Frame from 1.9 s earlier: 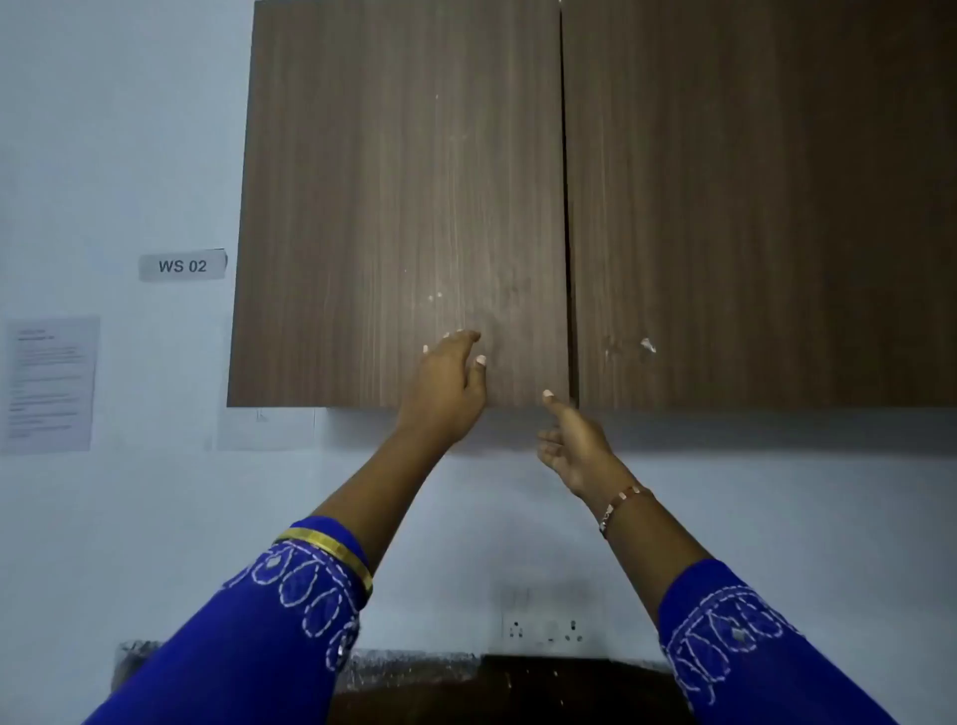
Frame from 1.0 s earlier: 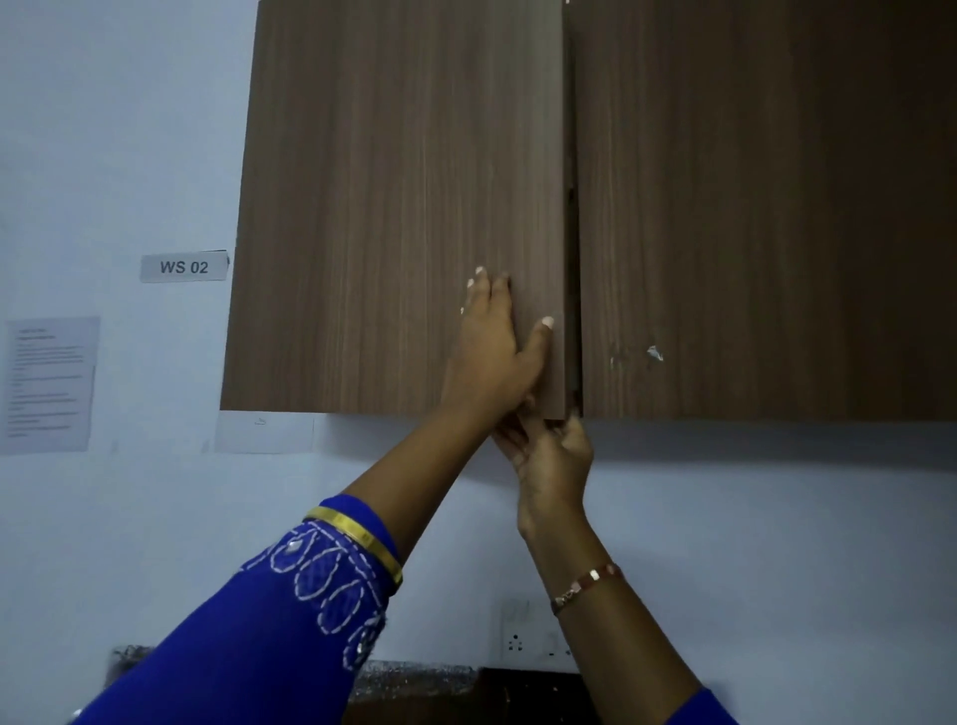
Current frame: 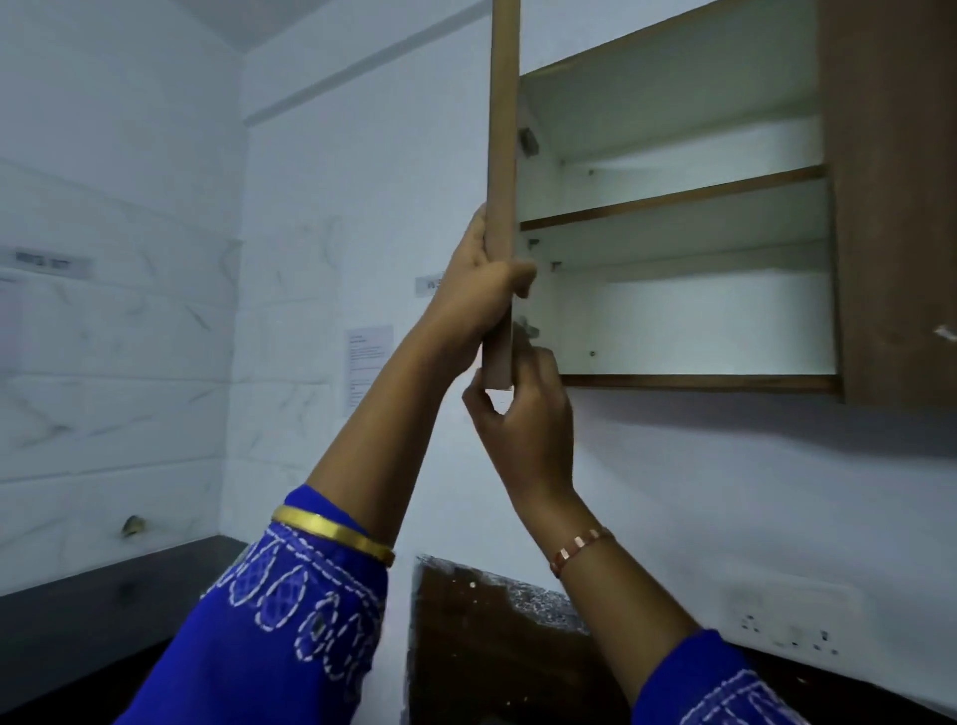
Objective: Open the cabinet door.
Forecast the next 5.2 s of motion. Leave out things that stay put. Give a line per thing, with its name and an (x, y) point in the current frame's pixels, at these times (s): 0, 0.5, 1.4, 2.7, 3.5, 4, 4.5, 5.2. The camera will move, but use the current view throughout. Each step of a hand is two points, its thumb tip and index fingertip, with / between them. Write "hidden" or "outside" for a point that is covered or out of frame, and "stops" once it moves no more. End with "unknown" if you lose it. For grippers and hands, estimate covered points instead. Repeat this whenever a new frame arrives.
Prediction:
wooden cabinet door: (502, 187) (350, 213) (384, 220) hidden hidden hidden hidden hidden
wooden cabinet door with white mark: (894, 202) (894, 202) (894, 202) outside outside hidden hidden hidden
left hand: (528, 289)/(518, 222) (275, 306)/(283, 280) (433, 315)/(414, 244) (882, 306)/(852, 295) outside unknown
right hand: (471, 368)/(502, 330) (287, 398)/(321, 354) (517, 386)/(531, 337) (928, 420)/(942, 342) outside outside unknown

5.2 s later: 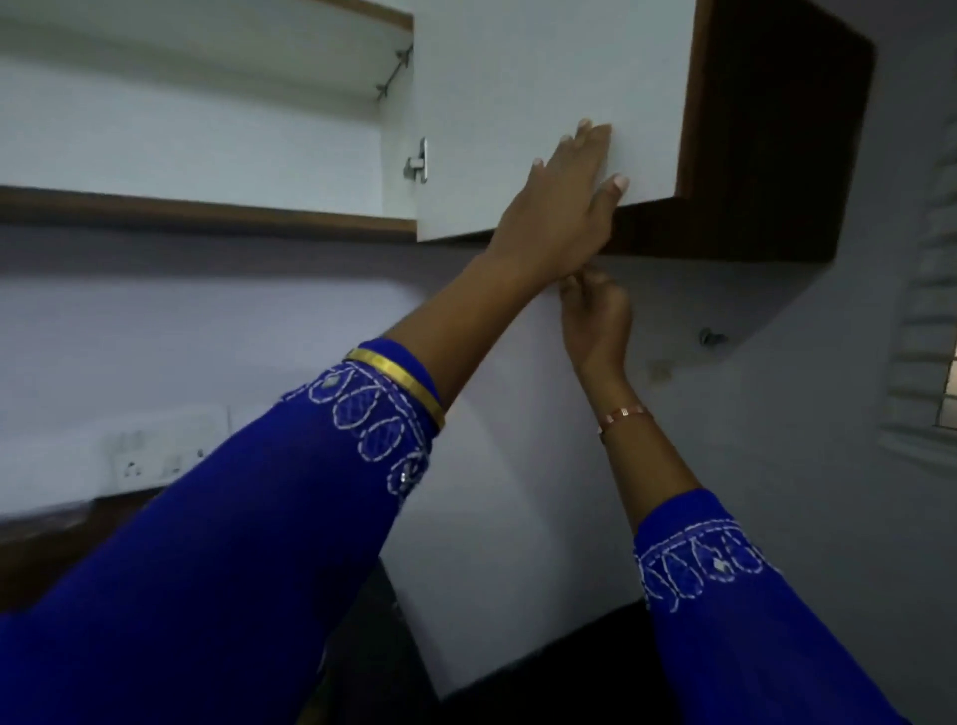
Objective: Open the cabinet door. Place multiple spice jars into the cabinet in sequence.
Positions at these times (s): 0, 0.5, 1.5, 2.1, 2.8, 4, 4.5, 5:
wooden cabinet door with white mark: (546, 97) (481, 192) hidden hidden hidden hidden hidden hidden
left hand: (614, 176)/(594, 121) (331, 317)/(325, 273) outside outside outside outside outside outside
right hand: (561, 279)/(543, 295) (357, 356)/(374, 334) outside outside outside outside outside outside

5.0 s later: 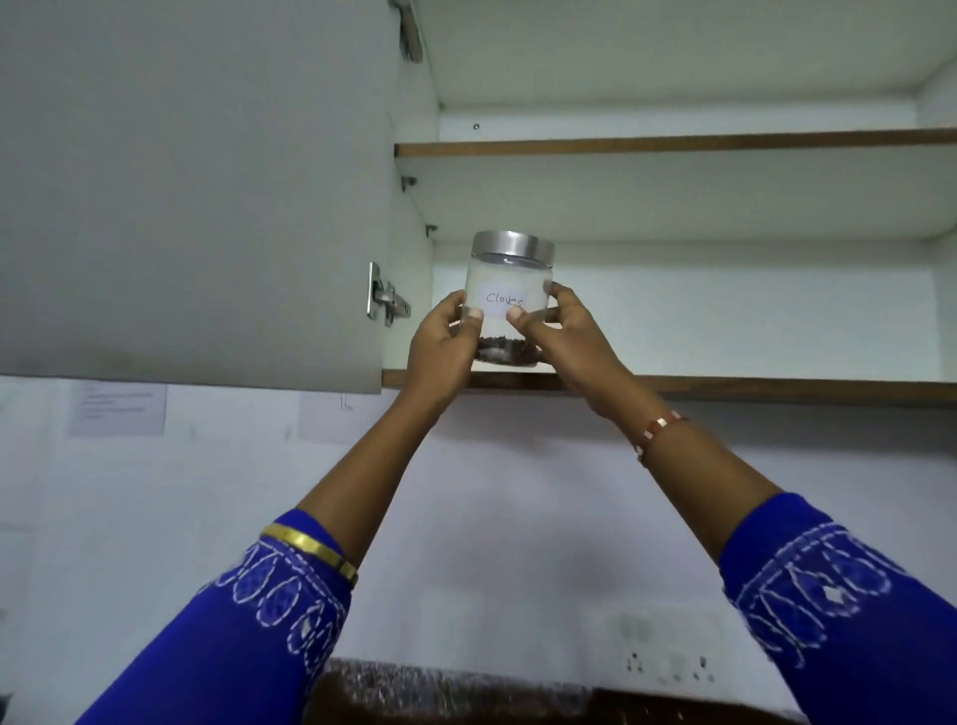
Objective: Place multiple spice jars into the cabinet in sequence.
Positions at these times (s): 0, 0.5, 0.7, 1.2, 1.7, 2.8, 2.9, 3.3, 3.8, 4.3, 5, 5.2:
steel-lidded cloves jar: (508, 297) (474, 323) (472, 328) (460, 331) stops
steel-lidded black pepper jar: hidden hidden hidden hidden hidden hidden hidden hidden outside outside (630, 571) (592, 392)
left hand: (475, 303)/(481, 284) (465, 343)/(448, 321) (462, 355)/(447, 337) (444, 349)/(445, 358) (460, 385)/(466, 364) outside outside outside outside outside (570, 569)/(576, 543) (531, 390)/(532, 368)
right hand: (504, 303)/(529, 278) (476, 328)/(489, 329) (472, 344)/(497, 346) (481, 354)/(489, 357) (512, 386)/(508, 372) unknown

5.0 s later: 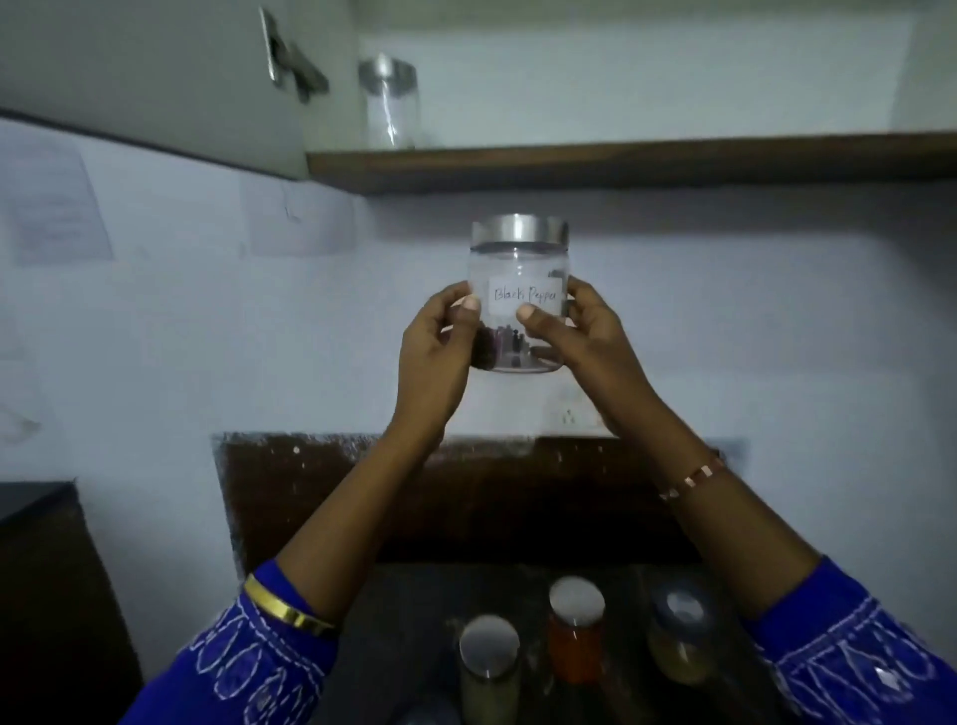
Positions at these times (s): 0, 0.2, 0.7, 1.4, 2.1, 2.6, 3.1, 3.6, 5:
steel-lidded black pepper jar: (517, 293) (486, 133) (456, 67) (460, 103) stops
grey-lidded coriander powder jar: outside outside outside outside outside outside outside outside (783, 639)
left hand: (470, 296)/(480, 282) (429, 136)/(435, 118) (422, 60)/(422, 54) (434, 140)/(435, 139) (436, 125)/(446, 110) (535, 300)/(551, 284) (738, 608)/(757, 591) outside (746, 658)/(732, 632)
right hand: (519, 303)/(541, 269) (487, 149)/(521, 116) (455, 70)/(477, 58) (459, 113)/(483, 116) (489, 125)/(500, 138) (574, 308)/(603, 252) (861, 688)/(894, 654) outside (793, 638)/(787, 591)

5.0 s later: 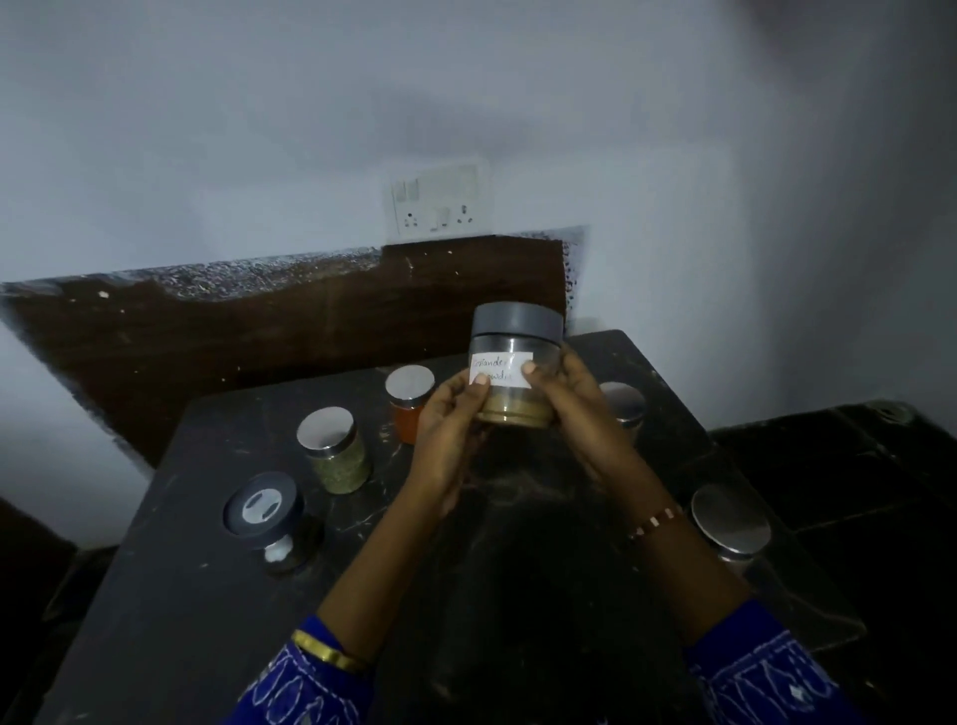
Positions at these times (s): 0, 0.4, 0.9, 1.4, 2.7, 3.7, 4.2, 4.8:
grey-lidded coriander powder jar: (514, 365) (335, 43) outside outside outside stops
steel-lidded cinnamon jar: (725, 534) (725, 534) (725, 534) (725, 534) (725, 534) (725, 534) (713, 527) (704, 476)
left hand: (485, 385)/(489, 372) (310, 90)/(319, 70) outside outside outside (605, 323)/(611, 292) (688, 496)/(688, 479) (652, 459)/(682, 472)
right hand: (522, 362)/(534, 331) (370, 55)/(405, 43) outside outside outside (660, 372)/(667, 343) (688, 553)/(716, 473) (724, 477)/(717, 421)

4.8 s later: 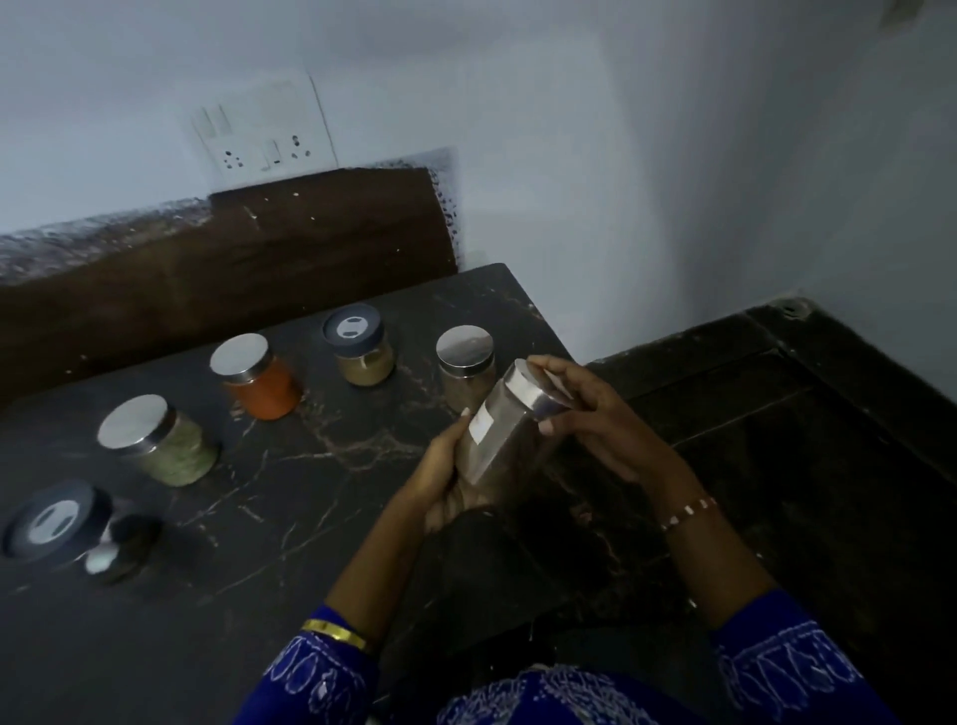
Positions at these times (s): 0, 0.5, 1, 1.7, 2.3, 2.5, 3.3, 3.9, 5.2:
steel-lidded cinnamon jar: (508, 426) (455, 357) (279, 156) hidden outside outside outside hidden hidden
left hand: (470, 412)/(503, 421) (429, 384)/(438, 379) (265, 195)/(265, 178) unknown
right hand: (532, 424)/(527, 364) (471, 354)/(474, 341) (316, 174)/(326, 135) unknown

